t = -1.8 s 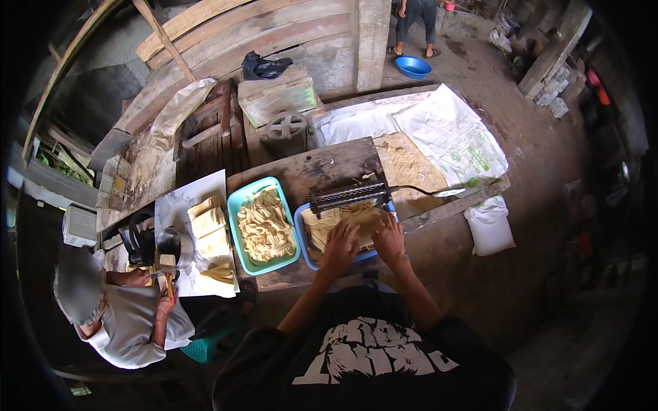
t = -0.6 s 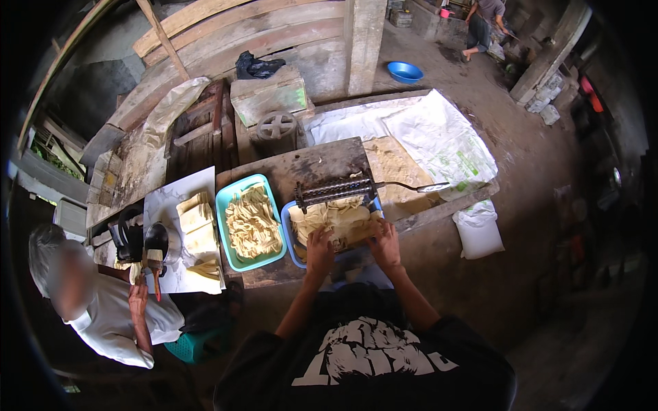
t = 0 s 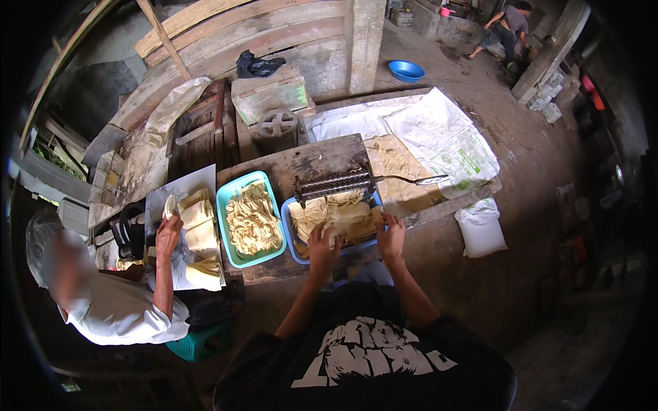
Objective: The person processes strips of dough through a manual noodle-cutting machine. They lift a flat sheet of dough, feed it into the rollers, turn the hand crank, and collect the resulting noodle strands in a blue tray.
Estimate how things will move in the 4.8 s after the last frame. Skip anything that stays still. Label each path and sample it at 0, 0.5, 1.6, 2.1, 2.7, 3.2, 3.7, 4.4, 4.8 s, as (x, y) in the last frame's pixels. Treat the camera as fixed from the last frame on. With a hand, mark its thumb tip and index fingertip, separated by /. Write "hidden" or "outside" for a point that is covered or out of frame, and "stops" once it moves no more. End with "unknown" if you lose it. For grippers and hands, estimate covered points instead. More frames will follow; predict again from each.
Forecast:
stack of flat dough sheets: (355, 224) (373, 210) (384, 215) (372, 218) (349, 216) (349, 218) (358, 224) stops
flat dough sheet: hidden hidden hidden hidden hidden hidden (348, 209) (350, 229) (361, 229)
left hand: (337, 242)/(332, 230) (368, 221)/(368, 201) (360, 233)/(361, 215) (342, 234)/(341, 213) (341, 237)/(340, 224) (327, 227)/(325, 223) (346, 221)/(342, 206) (346, 231)/(346, 224) (362, 234)/(363, 226)
right hand: (377, 228)/(383, 218) (377, 222)/(388, 215) (396, 226)/(402, 213) (385, 219)/(396, 205) (355, 216)/(360, 200) (356, 210)/(360, 201) (357, 215)/(358, 207) (355, 233)/(354, 222) (368, 232)/(369, 223)

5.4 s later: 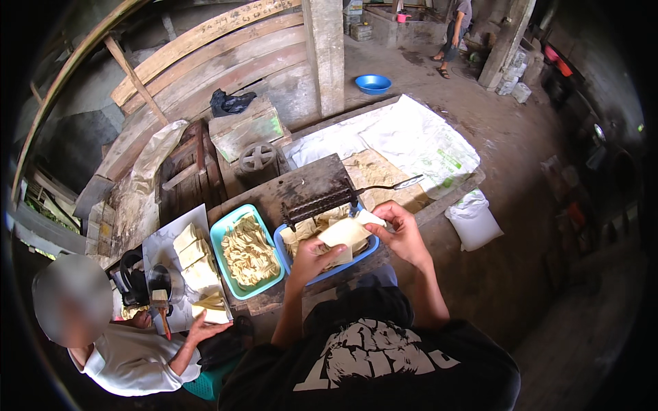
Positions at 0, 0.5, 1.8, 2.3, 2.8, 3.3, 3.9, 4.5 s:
metal hand crank of the noodle cutter: (393, 187) (393, 187) (374, 164) (380, 201) (382, 171) (373, 177) (378, 202) (384, 206)
flat dough sheet: (350, 230) (326, 199) (327, 183) (333, 184) (328, 196) (338, 202) (335, 199) (330, 204)
left hand: (344, 253)/(342, 245) (302, 215)/(299, 208) (325, 186)/(327, 180) (324, 188)/(324, 178) (317, 224)/(331, 217) (326, 215)/(347, 200) (315, 222)/(334, 191) (310, 205)/(326, 187)
right hand: (368, 230)/(369, 215) (344, 198)/(342, 190) (382, 141)/(370, 136) (388, 213)/(388, 210) (394, 156)/(391, 146) (381, 162)/(380, 158) (393, 203)/(391, 203) (394, 215)/(396, 211)

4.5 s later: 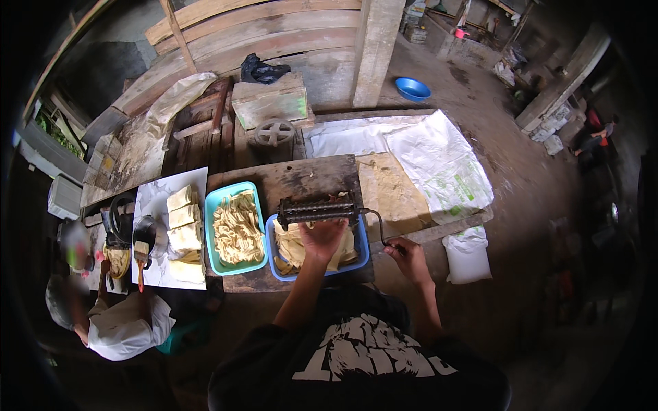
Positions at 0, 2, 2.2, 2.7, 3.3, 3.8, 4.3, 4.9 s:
metal hand crank of the noodle cutter: (380, 228) (345, 190) stops
flat dough sheet: (323, 224) (188, 238) (187, 237) hidden hidden hidden hidden hidden
left hand: (301, 220)/(324, 203) (198, 259)/(194, 252) (196, 260)/(192, 253) (245, 275)/(242, 269) (263, 272)/(260, 268) (212, 252)/(210, 248) (197, 261)/(195, 257) (291, 258)/(292, 252)
right hand: (386, 253)/(389, 249) (243, 262)/(242, 253) (244, 265)/(244, 257) (261, 262)/(265, 259) (283, 262)/(286, 258) (250, 269)/(254, 266) (216, 256)/(218, 252) (312, 241)/(318, 228)

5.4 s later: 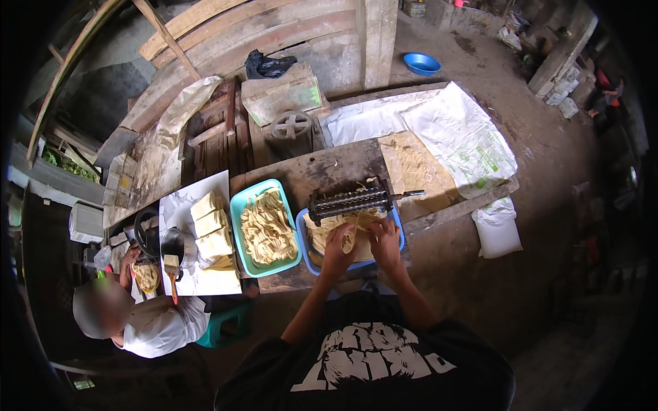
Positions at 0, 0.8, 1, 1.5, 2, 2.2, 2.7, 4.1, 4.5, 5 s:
metal hand crank of the noodle cutter: (410, 193) (410, 193) (410, 193) (412, 201) (413, 211) (415, 200) (402, 196) (424, 214) (425, 216) (425, 206)
flat dough sheet: (356, 232) (353, 201) (353, 197) (358, 193) (357, 193) (354, 199) stops
left hand: (358, 244)/(355, 234) (342, 237)/(337, 227) (345, 230)/(342, 221) (366, 219)/(362, 209) (366, 213)/(360, 205) (361, 218)/(355, 207) (347, 233)/(368, 220) (339, 228)/(358, 207) (328, 234)/(361, 212) (334, 229)/(358, 207)
right hand: (368, 237)/(370, 228) (380, 227)/(380, 216) (383, 222)/(383, 213) (402, 211)/(399, 193) (435, 258)/(437, 245) (449, 220)/(448, 213) (416, 208)/(414, 207) (444, 246)/(446, 237) (443, 246)/(446, 237) (444, 226)/(447, 218)

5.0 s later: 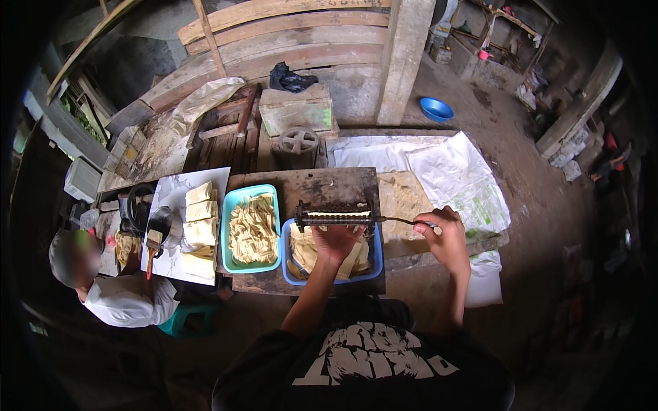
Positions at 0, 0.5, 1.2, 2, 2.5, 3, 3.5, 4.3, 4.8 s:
metal hand crank of the noodle cutter: (405, 221) (395, 206) (392, 233) stops
flat dough sheet: (337, 216) (334, 232) (314, 250) (247, 210) (255, 207) (255, 207) hidden hidden hidden
flat dough sheet: hidden hidden hidden hidden hidden (316, 231) (333, 255) (343, 274) (339, 274)
left hand: (313, 220)/(341, 206) (323, 217)/(336, 204) (322, 246)/(327, 251) (211, 191)/(208, 190) (238, 227)/(238, 223) (301, 246)/(302, 241) (330, 267)/(330, 262) (338, 277)/(341, 271) (333, 278)/(333, 272)
right hand: (417, 231)/(421, 225) (402, 191)/(402, 193) (372, 260)/(370, 256) (227, 244)/(229, 240) (274, 240)/(278, 231) (326, 238)/(332, 231) (350, 251)/(350, 244) (347, 280)/(346, 274) (349, 273)/(350, 266)

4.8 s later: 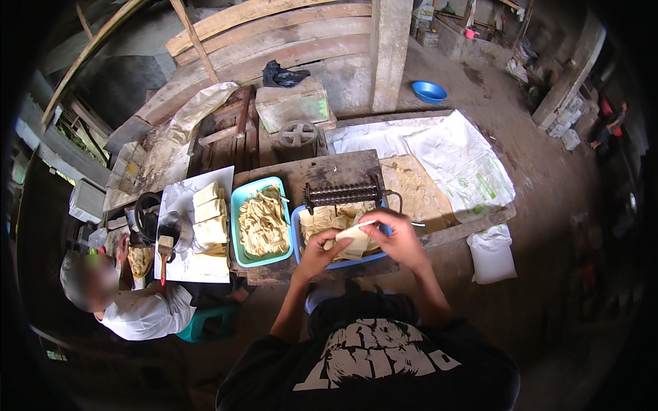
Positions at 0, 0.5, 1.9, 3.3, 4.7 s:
metal hand crank of the noodle cutter: (400, 200) hidden (402, 185) (400, 164) (380, 154)
flat dough sheet: (355, 237) (342, 188) (340, 169) (342, 185) (291, 227)
left hand: (348, 243)/(348, 238) (337, 192)/(335, 184) (339, 172)/(337, 169) (324, 193)/(342, 182) (297, 224)/(296, 228)
right hand: (364, 234)/(364, 226) (366, 197)/(366, 190) (410, 189)/(413, 183) (405, 151)/(408, 146) (345, 199)/(340, 191)

